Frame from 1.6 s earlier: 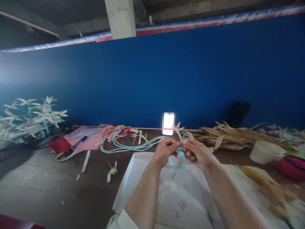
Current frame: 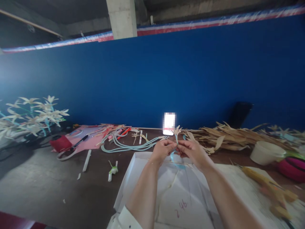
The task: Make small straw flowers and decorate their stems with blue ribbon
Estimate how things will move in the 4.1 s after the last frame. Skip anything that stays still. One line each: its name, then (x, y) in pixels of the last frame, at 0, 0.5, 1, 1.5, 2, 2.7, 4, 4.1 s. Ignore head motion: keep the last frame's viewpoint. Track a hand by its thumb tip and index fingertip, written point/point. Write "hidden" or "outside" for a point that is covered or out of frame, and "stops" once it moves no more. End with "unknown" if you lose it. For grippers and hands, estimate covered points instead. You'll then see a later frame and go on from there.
right hand: (177, 145)/(174, 143) (179, 144)/(176, 144) (178, 144)/(178, 146) (178, 144)/(176, 145) (178, 144)/(177, 146) (176, 144)/(176, 147) (181, 141)/(178, 140) (182, 140)/(178, 139)

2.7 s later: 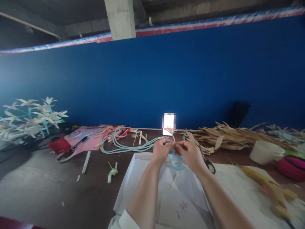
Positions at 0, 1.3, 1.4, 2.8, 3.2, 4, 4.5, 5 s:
light blue ribbon strip: (176, 162) (179, 163) (180, 161) (185, 166) stops
left hand: (175, 142)/(173, 143) (175, 142)/(173, 143) (176, 143)/(174, 144) (178, 149)/(176, 149) (180, 150)/(177, 150) (178, 149)/(176, 148) (176, 148)/(177, 149) (176, 147)/(176, 149)
right hand: (176, 144)/(175, 147) (180, 141)/(177, 140) (181, 141)/(177, 139) (177, 144)/(178, 147) stops

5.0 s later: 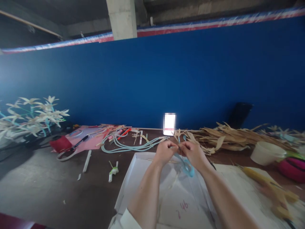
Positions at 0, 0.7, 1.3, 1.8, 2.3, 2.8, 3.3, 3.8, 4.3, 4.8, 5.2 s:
light blue ribbon strip: (188, 168) (186, 166) (186, 167) (186, 166) (186, 166) (186, 166) (186, 166) (186, 166) (185, 166) (185, 167) (181, 167)
right hand: (180, 144)/(179, 148) (180, 144)/(178, 148) (180, 145)/(177, 146) (180, 144)/(178, 147) (181, 144)/(179, 147) (181, 143)/(179, 145) (180, 143)/(177, 143) (180, 143)/(178, 143) (181, 142)/(179, 143) (182, 141)/(182, 143) (184, 140)/(182, 141)

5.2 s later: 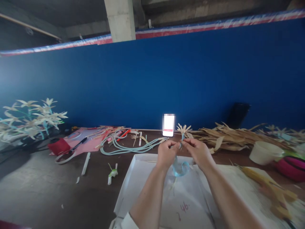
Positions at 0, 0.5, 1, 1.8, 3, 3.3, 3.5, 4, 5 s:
small straw flower on a thin stem: (182, 140) (183, 137) (188, 144) (181, 122) (179, 125) (180, 125) (180, 124) (178, 128) (173, 135)
light blue ribbon strip: (181, 169) (183, 169) (189, 191) (187, 163) (189, 154) (188, 154) (186, 154) (178, 165) (173, 171)
left hand: (179, 143)/(179, 147) (179, 142)/(179, 144) (187, 151)/(184, 153) (178, 128)/(178, 131) (179, 130)/(177, 132) (179, 130)/(178, 131) (180, 129)/(178, 131) (177, 136)/(177, 136) (174, 141)/(173, 142)
right hand: (183, 141)/(181, 142) (183, 140)/(180, 140) (189, 149)/(186, 151) (181, 127)/(180, 130) (182, 128)/(180, 130) (181, 128)/(179, 129) (182, 128)/(180, 129) (180, 132)/(179, 135) (176, 138)/(176, 143)

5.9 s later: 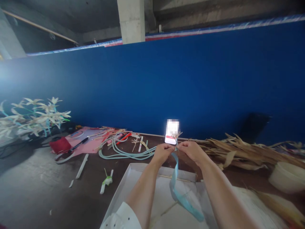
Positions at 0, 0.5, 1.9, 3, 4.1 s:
small straw flower on a thin stem: (177, 144) (175, 143) (176, 141) (185, 136) (182, 138)
light blue ribbon strip: (174, 190) (174, 190) (173, 190) (180, 177) (171, 178)
left hand: (175, 147)/(174, 150) (175, 148)/(174, 150) (174, 146)/(175, 147) (168, 139)/(170, 150) (179, 148)/(179, 150)
right hand: (178, 146)/(179, 150) (177, 145)/(179, 149) (178, 143)/(178, 145) (185, 140)/(185, 142) (183, 141)/(183, 145)

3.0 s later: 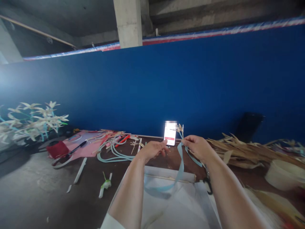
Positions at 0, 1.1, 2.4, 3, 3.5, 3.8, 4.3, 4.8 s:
small straw flower on a thin stem: (182, 137) (179, 139) (177, 140) (178, 139) (177, 140) stops
light blue ribbon strip: (178, 178) (169, 179) (177, 185) (178, 179) (181, 183) (178, 177) (180, 182) (179, 182)
left hand: (165, 140)/(168, 151) (177, 148)/(177, 150) (172, 150)/(176, 153) (174, 147)/(177, 148) (172, 155)/(176, 156) (171, 152)/(176, 153) (176, 146)/(175, 150) (175, 147)/(176, 149)
right hand: (182, 140)/(182, 143) (180, 142)/(180, 146) (178, 143)/(179, 147) (178, 142)/(179, 146) (178, 144)/(179, 148) (179, 143)/(180, 147) (178, 143)/(178, 147) (177, 143)/(177, 147)

